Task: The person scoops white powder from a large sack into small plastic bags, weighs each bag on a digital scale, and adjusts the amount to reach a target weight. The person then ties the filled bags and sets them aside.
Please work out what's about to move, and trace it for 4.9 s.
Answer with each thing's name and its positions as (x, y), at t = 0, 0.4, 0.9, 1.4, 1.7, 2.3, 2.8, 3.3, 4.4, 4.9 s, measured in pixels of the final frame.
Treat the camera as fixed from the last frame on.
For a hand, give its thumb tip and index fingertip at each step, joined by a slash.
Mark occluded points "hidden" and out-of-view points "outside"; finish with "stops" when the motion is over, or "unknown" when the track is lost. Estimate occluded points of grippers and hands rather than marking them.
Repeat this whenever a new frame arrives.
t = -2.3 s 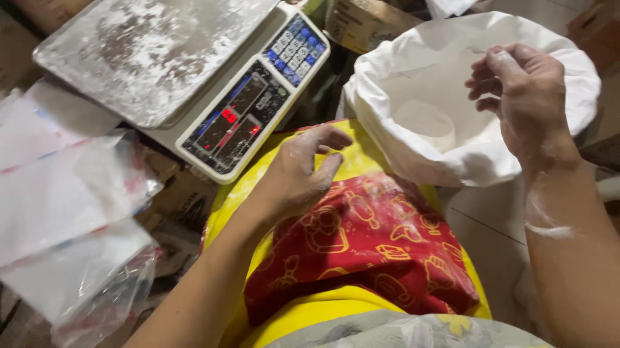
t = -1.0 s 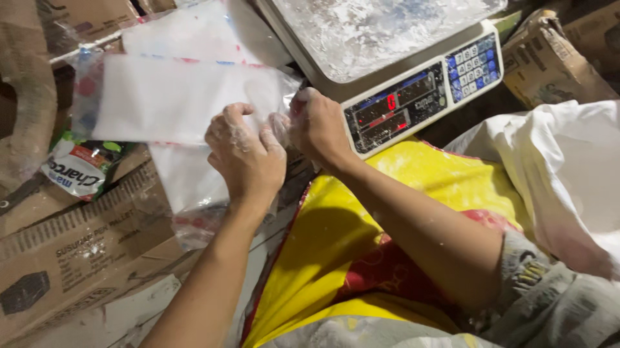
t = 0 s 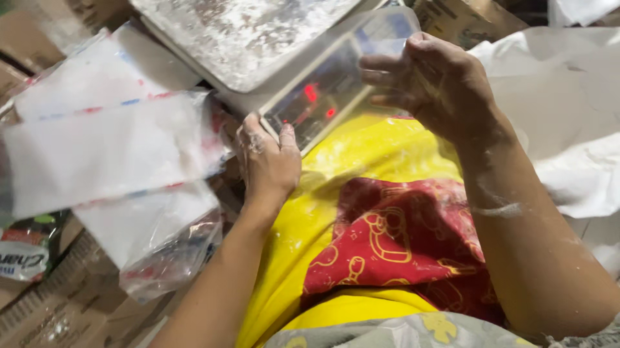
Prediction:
small clear plastic bag: (325, 77) (363, 84) (415, 84) (423, 78) (457, 98) (397, 69) (384, 76) (423, 93) (473, 86) (473, 93)
translucent plastic scoop cup: (522, 134) (522, 134) (522, 134) (522, 134) (522, 134) (522, 134) (522, 134) (522, 134) (486, 129) (486, 128)
left hand: (285, 126)/(252, 110) (281, 142)/(263, 136) (307, 138)/(273, 142) (329, 122)/(316, 128) (357, 100)/(391, 107) (353, 84)/(355, 87) (408, 101)/(394, 109) (387, 74)/(398, 74) (455, 80)/(466, 65) (454, 80)/(469, 66)
right hand: (418, 41)/(393, 46) (466, 67)/(452, 76) (466, 71)/(446, 79) (481, 47)/(464, 68) (435, 82)/(459, 52) (545, 25)/(573, 6) (420, 77)/(404, 86) (474, 89)/(456, 89) (502, 135)/(515, 138) (510, 124)/(526, 109)

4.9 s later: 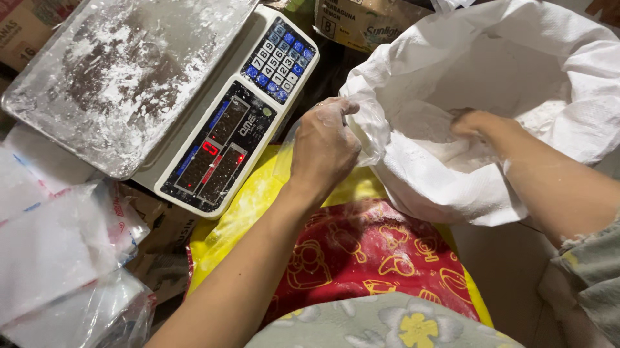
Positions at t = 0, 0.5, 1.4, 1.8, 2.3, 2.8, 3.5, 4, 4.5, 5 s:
small clear plastic bag: (363, 130) (364, 132) (369, 131) (369, 129) (372, 130) (366, 126) (364, 132) (376, 119) (387, 122) (397, 108)
translucent plastic scoop cup: (424, 126) (425, 122) (426, 117) (425, 116) (418, 121) (421, 110) (427, 133) (442, 129) (456, 97) (461, 121)
left hand: (339, 124)/(353, 104) (340, 127)/(355, 106) (342, 126)/(356, 106) (341, 128)/(355, 105) (347, 125)/(357, 111) (341, 125)/(356, 111) (342, 133)/(355, 117) (363, 139)/(364, 101) (367, 137)/(374, 100) (385, 102)/(391, 64)
right hand: (446, 116)/(460, 96) (447, 131)/(469, 106) (451, 141)/(487, 108) (444, 94)/(525, 57) (427, 106)/(440, 96) (449, 97)/(446, 97) (441, 118)/(453, 104) (486, 110)/(486, 103) (494, 94)/(495, 92) (507, 98)/(515, 86)

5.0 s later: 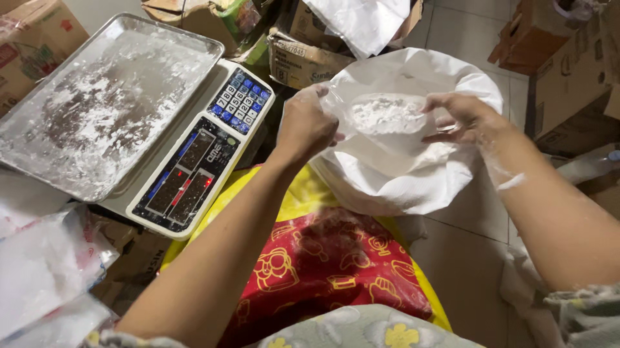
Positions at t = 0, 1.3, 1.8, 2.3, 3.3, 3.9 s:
small clear plastic bag: (335, 121) (368, 127) (378, 128) (382, 127) (376, 130) (350, 109)
translucent plastic scoop cup: (387, 128) (421, 56) (427, 53) (426, 51) (427, 55) (413, 96)
left hand: (324, 116)/(326, 88) (388, 77)/(399, 76) (388, 79)/(406, 65) (388, 83)/(401, 54) (380, 91)/(396, 56) (334, 87)/(347, 40)
right hand: (425, 110)/(432, 102) (409, 46)/(449, 7) (423, 34)/(456, 10) (430, 24)/(453, 15) (429, 21)/(451, 11) (428, 94)/(431, 61)

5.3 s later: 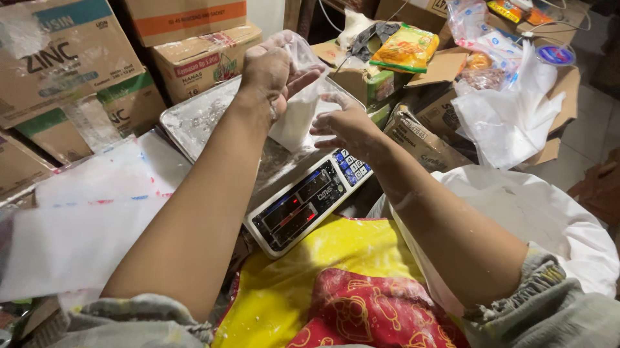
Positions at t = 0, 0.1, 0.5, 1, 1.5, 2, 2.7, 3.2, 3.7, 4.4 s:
blue plastic spoon: hidden hidden hidden hidden hidden hidden (424, 204) (425, 214) (472, 211) (468, 229)
left hand: (287, 66)/(300, 32) (284, 69)/(288, 32) (279, 58)/(290, 34) (264, 50)/(264, 40) (318, 97)/(320, 103) (450, 199)/(446, 197) (438, 218)/(426, 208) (443, 220)/(429, 208) stops
right hand: (315, 121)/(319, 97) (318, 124)/(321, 101) (331, 96)/(326, 77) (341, 109)/(338, 94) (372, 141)/(368, 130) (487, 219)/(482, 213) (416, 213)/(407, 208) (440, 234)/(439, 236) (512, 237)/(509, 231) (508, 254)/(508, 253)

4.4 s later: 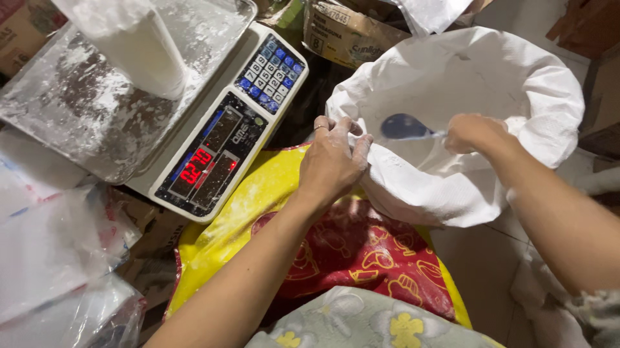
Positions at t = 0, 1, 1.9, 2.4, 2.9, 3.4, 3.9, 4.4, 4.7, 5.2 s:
small clear plastic bag: (134, 43) (134, 43) (134, 43) (134, 43) (134, 43) (134, 43) (134, 43) (118, 26) stops
blue plastic spoon: (415, 129) (426, 55) (413, 37) (399, 14) (389, 45) (332, 27) outside outside outside outside
left hand: (368, 139)/(355, 131) (425, 43)/(409, 88) (388, 29)/(395, 20) outside (363, 32)/(369, 8) (309, 41)/(298, 65) (150, 56)/(82, 31) (170, 60)/(96, 48) (175, 57)/(91, 43) (215, 94)/(131, 71)
right hand: (457, 143)/(458, 141) (473, 79)/(464, 103) (436, 109)/(431, 111) (447, 115)/(459, 138) (423, 114)/(422, 86) (391, 65)/(379, 70) outside outside outside outside

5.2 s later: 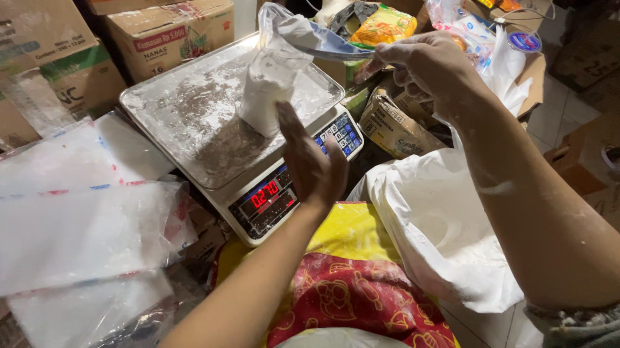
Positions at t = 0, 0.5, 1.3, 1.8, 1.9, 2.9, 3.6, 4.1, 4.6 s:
blue plastic spoon: (325, 44) (341, 54) (369, 72) (458, 135) (488, 164) (477, 208) (477, 217) hidden hidden
left hand: (325, 137)/(279, 102) (357, 164)/(342, 137) (370, 169)/(361, 145) (405, 180)/(399, 157) (405, 181)/(400, 161) (391, 186)/(391, 169) (378, 162)/(376, 147) (286, 60)/(253, 44) (263, 14)/(262, 21)
right hand: (380, 50)/(371, 67) (395, 65)/(386, 82) (416, 88)/(406, 102) (508, 154)/(492, 167) (534, 184)/(524, 192) (487, 192)/(483, 189) (478, 174)/(475, 178) (356, 51)/(350, 47) (310, 36)/(301, 44)

